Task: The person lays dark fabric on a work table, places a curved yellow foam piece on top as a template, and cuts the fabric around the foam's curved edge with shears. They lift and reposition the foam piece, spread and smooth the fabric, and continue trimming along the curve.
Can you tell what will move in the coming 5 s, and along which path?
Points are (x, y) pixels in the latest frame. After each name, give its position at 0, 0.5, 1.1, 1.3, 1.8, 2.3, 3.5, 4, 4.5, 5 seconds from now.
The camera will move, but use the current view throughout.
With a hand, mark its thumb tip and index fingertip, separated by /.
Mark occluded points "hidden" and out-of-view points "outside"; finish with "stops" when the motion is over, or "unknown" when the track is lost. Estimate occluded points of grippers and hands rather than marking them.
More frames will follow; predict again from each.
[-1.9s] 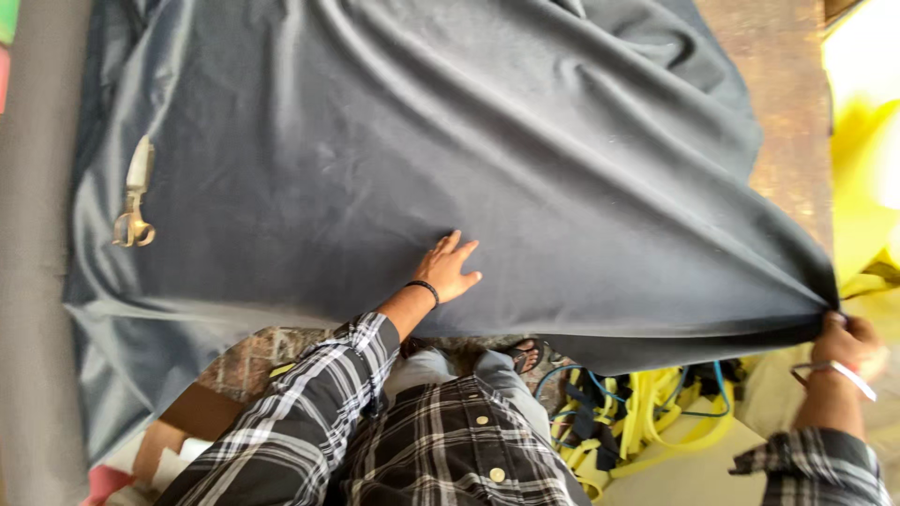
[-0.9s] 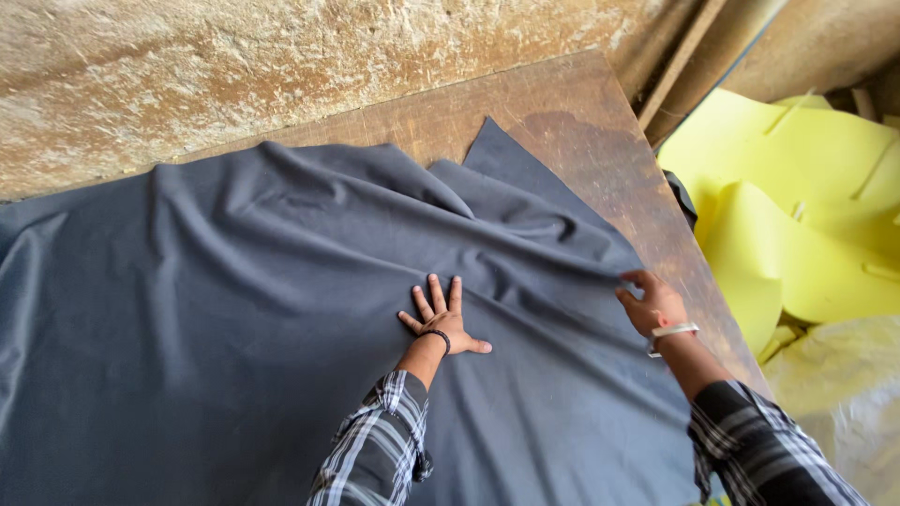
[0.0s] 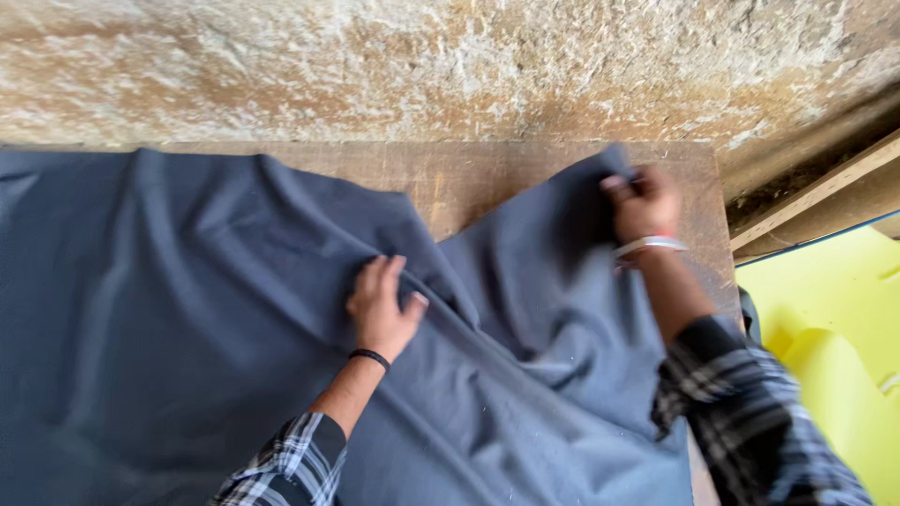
dark grey fabric sheet: (295, 344) (422, 309) (408, 304) (379, 326) (353, 365) (379, 320) (259, 386) stops
left hand: (425, 301)/(400, 253) (422, 192)/(416, 164) (474, 379)/(461, 330) (492, 453)/(482, 392) (474, 449)/(477, 389) outside/(469, 461) outside outside outside outside
right hand: (609, 184)/(629, 187) (753, 164)/(778, 162) (696, 319)/(721, 312) (677, 473)/(716, 460) outside outside outside outside outside outside

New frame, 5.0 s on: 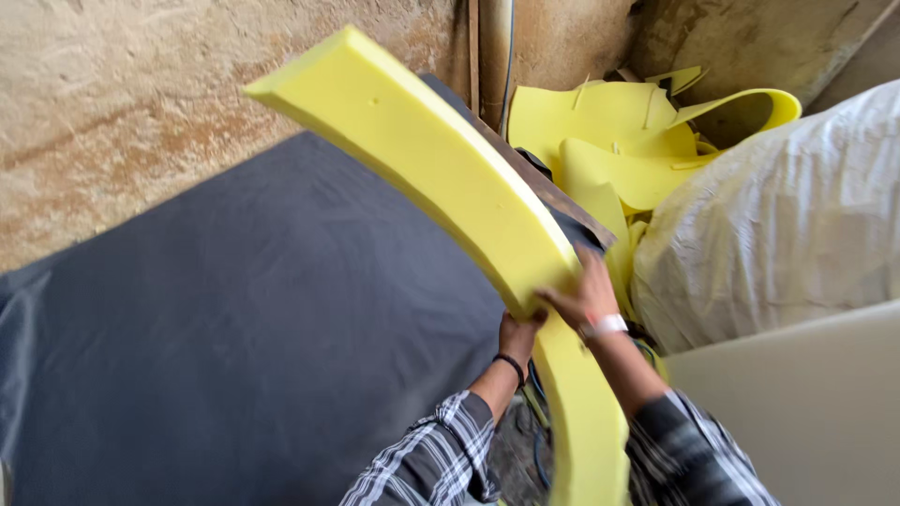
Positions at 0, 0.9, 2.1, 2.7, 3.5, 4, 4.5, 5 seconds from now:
curved yellow foam piece: (534, 260) (496, 225) (495, 230) (495, 226) (491, 189) stops
large brass-handled shears: outside outside outside outside outside outside outside (170, 494)
left hand: (551, 302)/(539, 293) (504, 323)/(494, 293) (530, 352)/(499, 359) (523, 344)/(491, 348) (384, 459)/(378, 439) outside outside outside
right hand: (535, 286)/(580, 245) (547, 276)/(571, 301) (527, 291)/(536, 271) (523, 287)/(531, 263) (441, 357)/(433, 346) (323, 469)/(294, 428) (324, 490)/(283, 449) (300, 496)/(272, 469)

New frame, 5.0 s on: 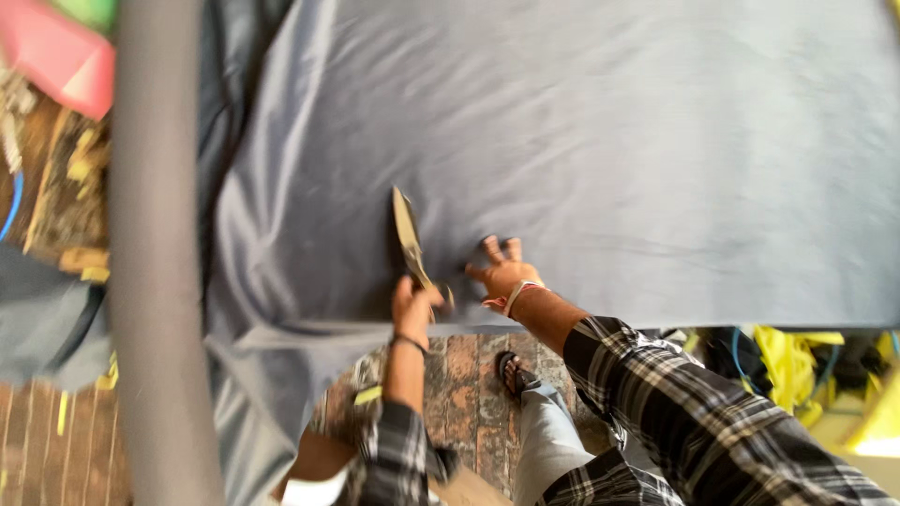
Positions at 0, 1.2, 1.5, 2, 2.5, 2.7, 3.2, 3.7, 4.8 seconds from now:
dark grey fabric sheet: (577, 162) (577, 162) (577, 162) (577, 162) (669, 215) (673, 222) (768, 240) (812, 239) (837, 216)
curved yellow foam piece: (879, 429) (879, 429) outside outside stops
large brass-handled shears: (413, 253) outside outside outside outside outside outside outside outside
left hand: (438, 294)/(429, 286) outside outside outside/(899, 360) (793, 316)/(795, 293) (765, 390)/(753, 365) outside/(867, 464) outside outside
right hand: (483, 309)/(466, 271) (895, 370)/(876, 363) outside outside outside outside outside outside outside

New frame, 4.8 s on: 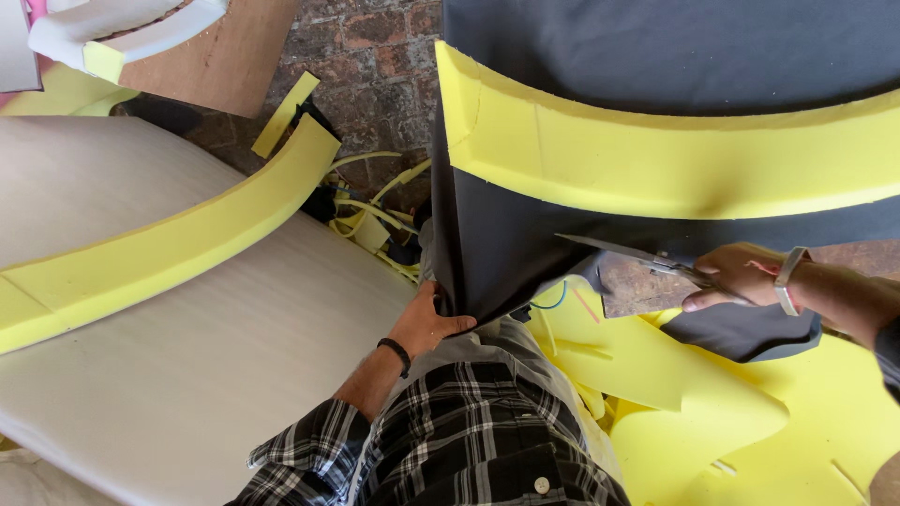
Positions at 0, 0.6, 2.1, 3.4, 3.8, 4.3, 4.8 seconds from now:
dark grey fabric sheet: (675, 56) (648, 48) (650, 10) (554, 28) outside outside outside
large brass-handled shears: (658, 263) (600, 247) (435, 192) (437, 235) (432, 198) (435, 150) (423, 121)
left hand: (474, 320)/(443, 285) (477, 328)/(448, 275) (330, 313)/(336, 285) (397, 213)/(400, 206) (376, 206)/(375, 205) (333, 187)/(328, 184) (302, 131)/(305, 122)
right hand: (689, 308)/(718, 299) (626, 290)/(643, 279) (416, 231)/(429, 250) (412, 269)/(427, 296) (406, 221)/(416, 243) (404, 172)/(416, 200) (392, 137)/(387, 167)

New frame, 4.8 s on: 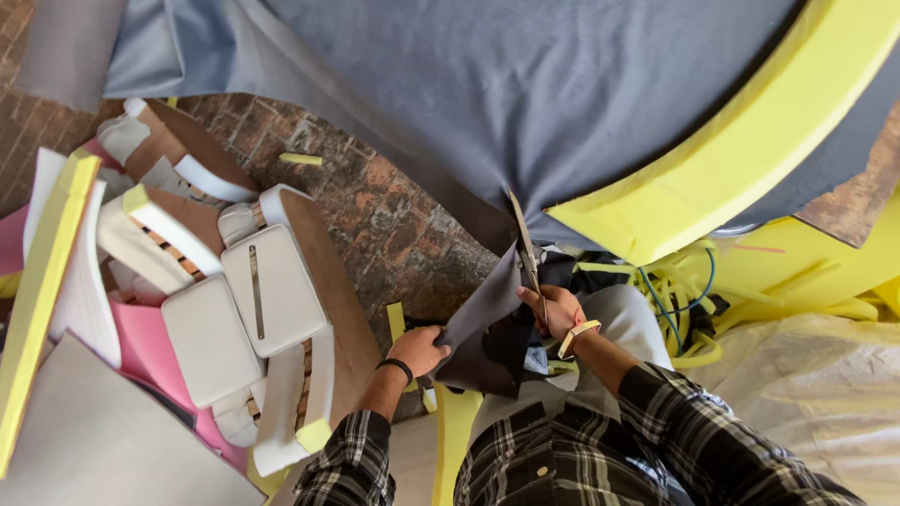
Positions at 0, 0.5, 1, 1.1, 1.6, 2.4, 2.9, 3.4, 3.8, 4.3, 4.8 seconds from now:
dark grey fabric sheet: (520, 77) (487, 74) (460, 59) (448, 14) outside outside outside outside outside outside outside
large brass-handled shears: (527, 259) (524, 272) (507, 303) (498, 300) (485, 246) (526, 207) (556, 192) (546, 221) (549, 221) (589, 200) (614, 192)
left hand: (454, 347)/(445, 340) (512, 264)/(505, 258) (466, 285)/(464, 280) (461, 282)/(459, 278) (429, 237)/(434, 244) (418, 239)/(420, 240) (483, 204)/(488, 204) (583, 111)/(639, 58) (574, 120)/(645, 60) (600, 93)/(677, 26) (612, 62)/outside
right hand: (521, 289)/(533, 311) (525, 309)/(537, 323) (491, 329)/(502, 342) (468, 323)/(478, 333) (439, 249)/(434, 262) (493, 201)/(479, 220) (515, 192)/(504, 215) (507, 215)/(495, 239) (514, 210)/(502, 235) (546, 193)/(534, 221) (582, 183)/(578, 217)

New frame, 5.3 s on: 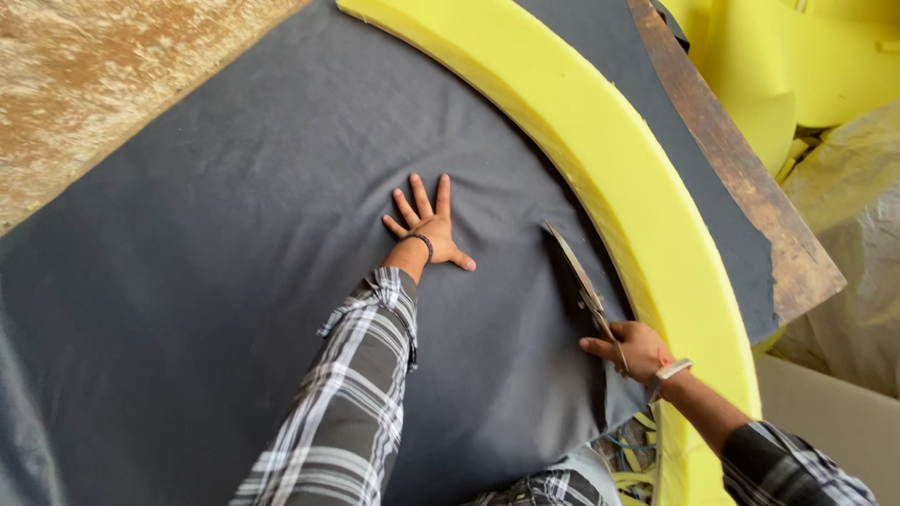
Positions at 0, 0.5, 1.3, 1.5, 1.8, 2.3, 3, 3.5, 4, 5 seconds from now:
dark grey fabric sheet: (281, 267) (291, 271) (282, 271) (276, 270) (270, 273) (271, 276) (272, 277) (275, 278) (270, 276) (250, 276)
large brass-handled shears: (591, 299) (572, 249) (533, 178) (529, 173) (505, 151) (471, 109) (421, 72) (384, 62) (365, 61) (331, 66)
left hand: (471, 269)/(440, 174) (480, 278)/(447, 182) (493, 280)/(458, 183) (496, 281)/(462, 183) (500, 276)/(467, 178) (514, 259)/(483, 159) (530, 249)/(502, 147) (533, 248)/(505, 149) (531, 251)/(503, 152) (521, 255)/(491, 159)
right hand: (576, 339)/(599, 349) (570, 296)/(597, 307) (537, 224)/(566, 223) (527, 212)/(555, 210) (506, 189)/(536, 188) (480, 148)/(510, 139) (432, 111)/(466, 98) (400, 104)/(434, 85) (382, 104)/(416, 86) (356, 105)/(381, 85)

